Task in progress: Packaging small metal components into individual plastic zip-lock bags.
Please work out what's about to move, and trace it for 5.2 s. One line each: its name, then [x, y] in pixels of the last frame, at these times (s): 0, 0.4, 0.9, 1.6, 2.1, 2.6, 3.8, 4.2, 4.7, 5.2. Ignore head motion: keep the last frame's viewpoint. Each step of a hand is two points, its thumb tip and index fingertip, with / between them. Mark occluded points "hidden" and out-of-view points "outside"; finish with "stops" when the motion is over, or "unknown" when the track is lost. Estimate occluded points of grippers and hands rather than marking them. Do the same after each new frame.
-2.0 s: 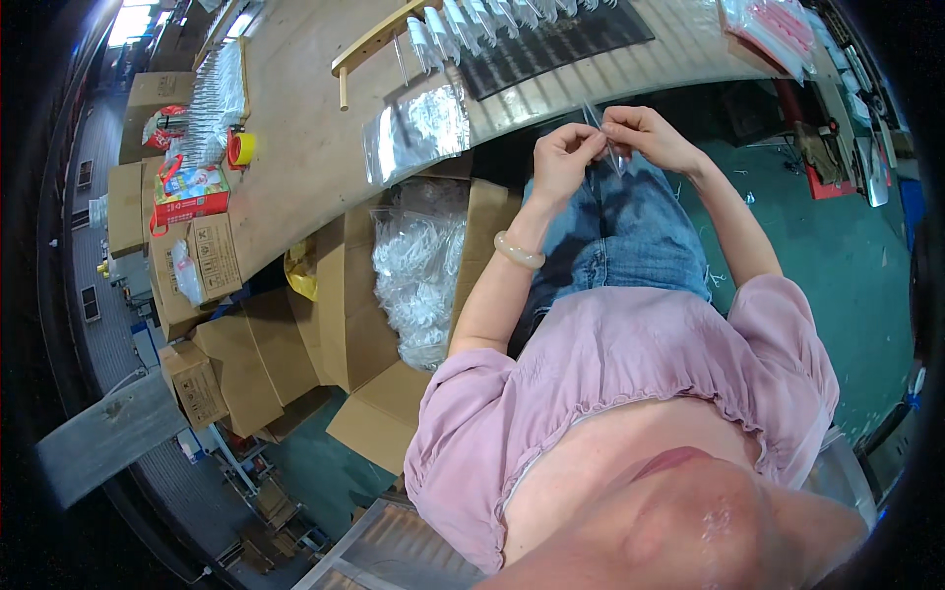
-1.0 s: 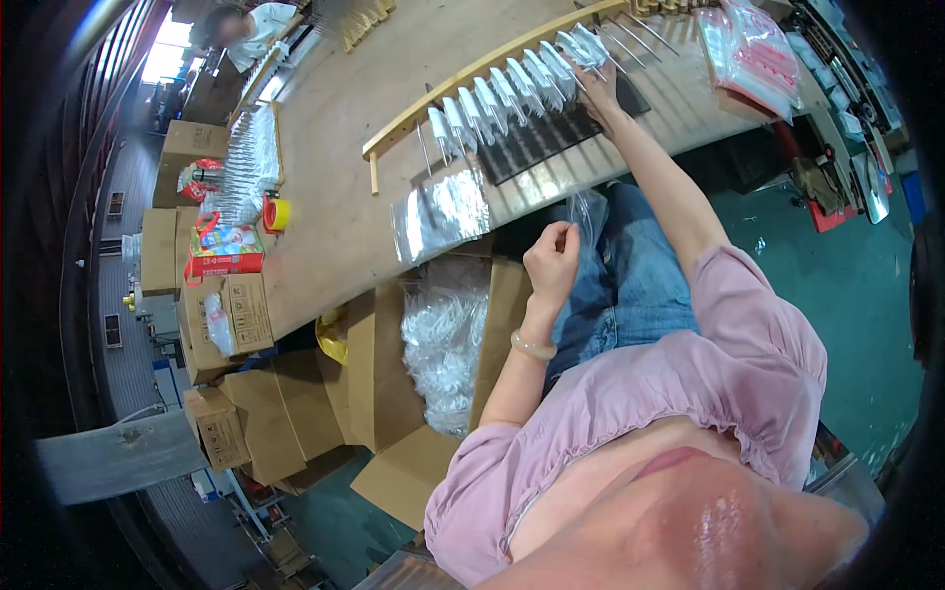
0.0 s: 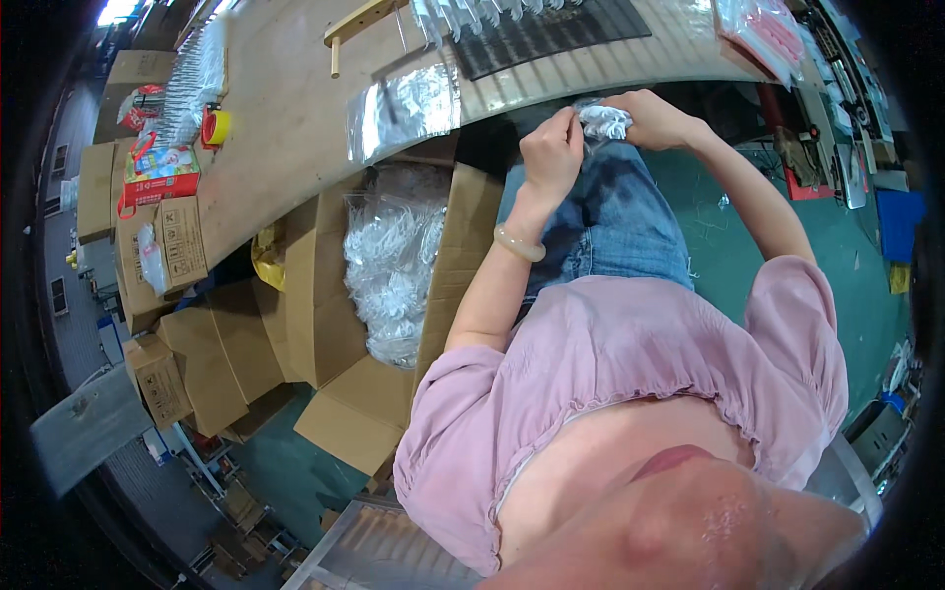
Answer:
clear zip-lock bag: [585, 124] [594, 129] [592, 144] [555, 136] [548, 178] [450, 206] hidden hidden hidden hidden
bunch of small white metal components: [604, 121] [605, 131] [593, 149] [554, 140] [509, 180] [465, 222] hidden hidden hidden hidden
clear zip-lock bag: hidden hidden hidden hidden hidden hidden [591, 131] [588, 120] [567, 123] [542, 134]
left hand: [578, 117]/[576, 112] [579, 113]/[578, 109] [580, 139]/[577, 128] [520, 140]/[516, 128] [535, 172]/[536, 171] [403, 207]/[406, 205] [594, 132]/[587, 125] [586, 115]/[588, 115] [542, 116]/[539, 115] [523, 137]/[519, 133]
right hand: [614, 132]/[597, 114] [625, 141]/[604, 127] [629, 126]/[611, 123] [596, 121]/[597, 118] [555, 173]/[554, 164] [585, 154]/[586, 150] [586, 122]/[589, 128] [595, 108]/[591, 112] [577, 16]/outside [554, 3]/outside

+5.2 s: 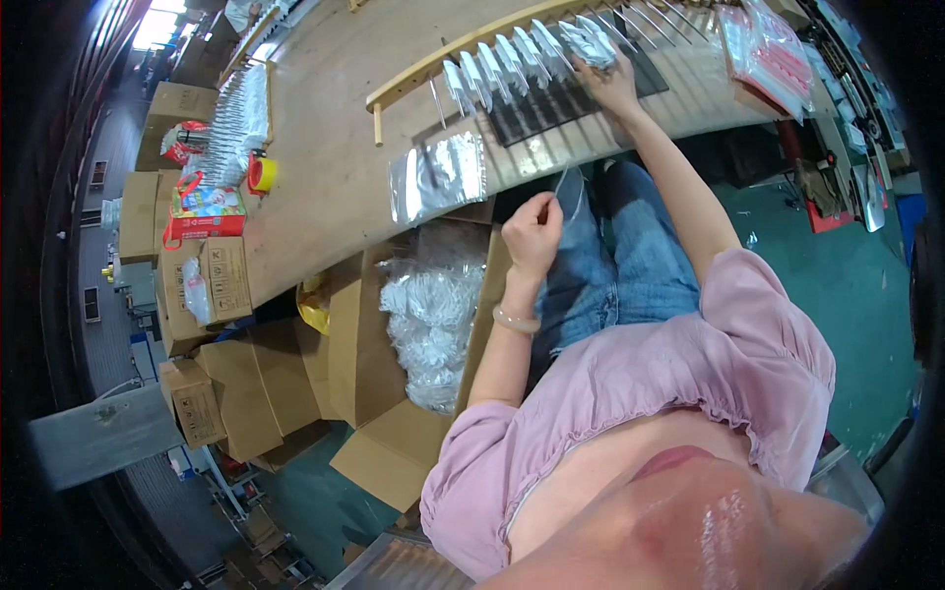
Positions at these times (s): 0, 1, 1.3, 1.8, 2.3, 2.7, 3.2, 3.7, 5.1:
clear zip-lock bag: [570, 196] [607, 195] [618, 194] [617, 199] [586, 191] [572, 210] [574, 240] [487, 265] hidden
bunch of small white metal components: [588, 43] [625, 194] [620, 198] [621, 204] [585, 199] [571, 217] [576, 248] [497, 281] hidden
right hand: [574, 62]/[580, 42] [642, 191]/[620, 180] [649, 180]/[634, 169] [656, 187]/[644, 182] [626, 174]/[624, 166] [613, 198]/[614, 196] [575, 230]/[574, 224] [589, 211]/[582, 207] [600, 190]/[610, 196]

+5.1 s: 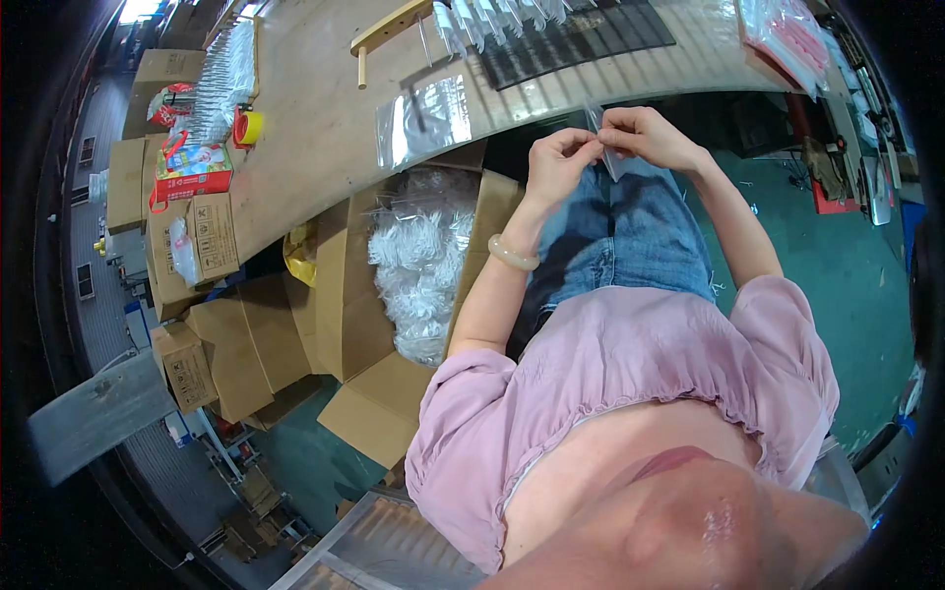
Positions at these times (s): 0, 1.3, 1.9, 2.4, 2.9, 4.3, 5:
clear zip-lock bag: [605, 145] [559, 141] [534, 147] [572, 153] [578, 148] [568, 154] [571, 198]
bunch of small white metal components: hidden outside [587, 32] [592, 144] [593, 144] [568, 160] [507, 212]
left hand: [604, 149]/[598, 141] [521, 133]/[518, 132] [517, 149]/[515, 144] [557, 143]/[557, 140] [563, 137]/[564, 139] [534, 160]/[532, 153] [560, 184]/[561, 185]
right hand: [600, 141]/[610, 147] [542, 17]/outside [570, 49]/[575, 28] [599, 153]/[574, 134] [612, 151]/[582, 132] [610, 139]/[608, 134] [572, 189]/[571, 181]

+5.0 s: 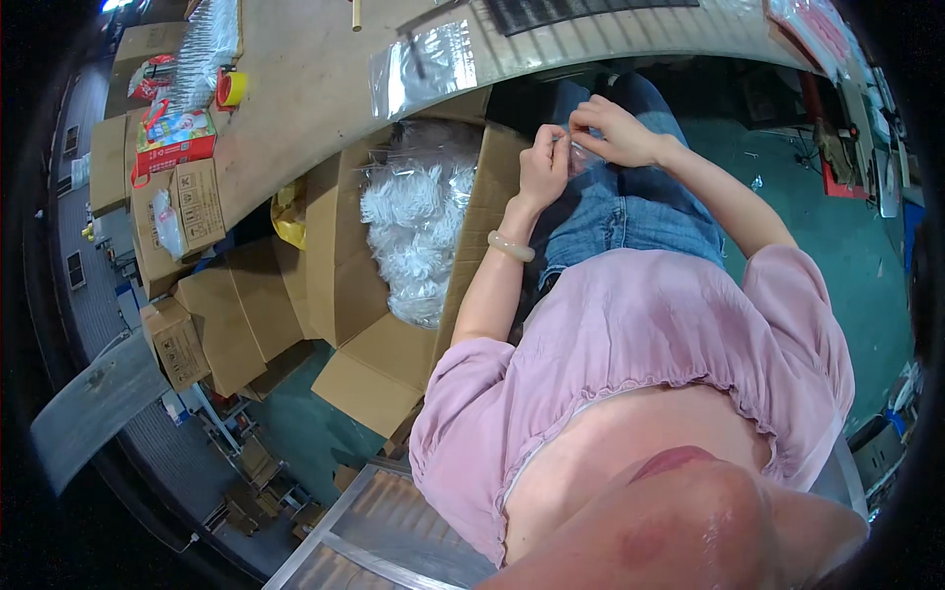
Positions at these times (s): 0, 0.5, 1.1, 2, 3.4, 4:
clear zip-lock bag: [579, 152] [446, 180] hidden hidden hidden hidden
bunch of small white metal components: [510, 164] [466, 201] hidden hidden hidden hidden
clear zip-lock bag: hidden hidden [525, 65] [596, 89] [556, 90] [586, 101]
left hand: [567, 137]/[568, 138] [401, 181]/[399, 179] [543, 99]/[549, 84] [584, 84]/[589, 90] [542, 101]/[539, 96] [572, 93]/[570, 87]
right hand: [580, 143]/[579, 134] [615, 117]/[618, 115] [591, 92]/[589, 96] [604, 76]/[601, 77] [590, 105]/[570, 79] [615, 119]/[590, 96]

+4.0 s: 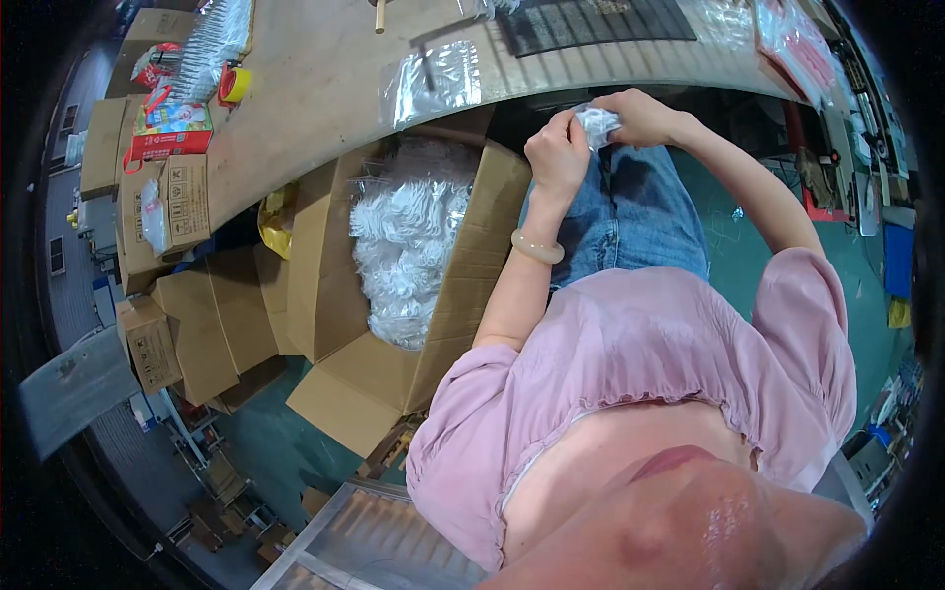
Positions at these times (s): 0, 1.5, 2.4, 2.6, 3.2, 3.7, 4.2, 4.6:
clear zip-lock bag: [588, 127] [565, 143] [483, 197] [425, 206] hidden hidden hidden hidden
bunch of small white metal components: [596, 125] [563, 147] [497, 215] hidden hidden hidden hidden hidden
clear zip-lock bag: hidden hidden hidden hidden [530, 92] [595, 133] [583, 113] [522, 134]
left hand: [576, 117]/[574, 112] [537, 141]/[534, 132] [438, 197]/[438, 195] [386, 207]/[373, 205] [552, 138]/[559, 124] [594, 135]/[588, 129] [563, 113]/[563, 115] [493, 130]/[490, 130]
right hand: [614, 145]/[591, 123] [607, 125]/[607, 123] [600, 148]/[603, 144] [603, 138]/[607, 136] [572, 112]/[571, 122] [590, 123]/[602, 131] [598, 119]/[593, 97] [488, 10]/outside

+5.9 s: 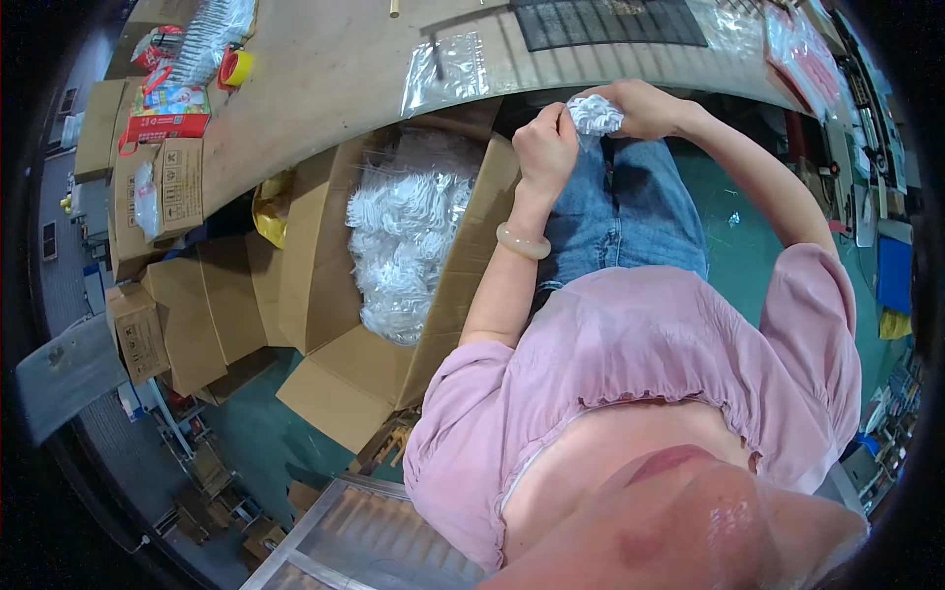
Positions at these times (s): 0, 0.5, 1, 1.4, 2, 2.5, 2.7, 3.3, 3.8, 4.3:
clear zip-lock bag: [579, 124] [587, 122] [606, 133] [627, 177] [604, 191] [604, 183] [615, 189] hidden hidden [616, 150]
bunch of small white metal components: [595, 115] [601, 123] [612, 133] [637, 178] [624, 199] [625, 182] [624, 190] hidden hidden [616, 160]
left hand: [565, 108]/[567, 111] [574, 104]/[576, 105] [595, 114]/[596, 118] [623, 159]/[624, 162] [614, 189]/[614, 186] [620, 186]/[619, 180] [606, 182]/[606, 178] [608, 156]/[612, 154] [597, 172]/[610, 170] [586, 137]/[586, 120]
right hand: [608, 129]/[581, 107] [628, 127]/[587, 109] [626, 132]/[598, 116] [647, 189]/[633, 178] [629, 215]/[625, 187] [620, 205]/[617, 184] [627, 199]/[625, 181] [641, 184]/[628, 169] [656, 172]/[654, 160] [662, 135]/[659, 127]

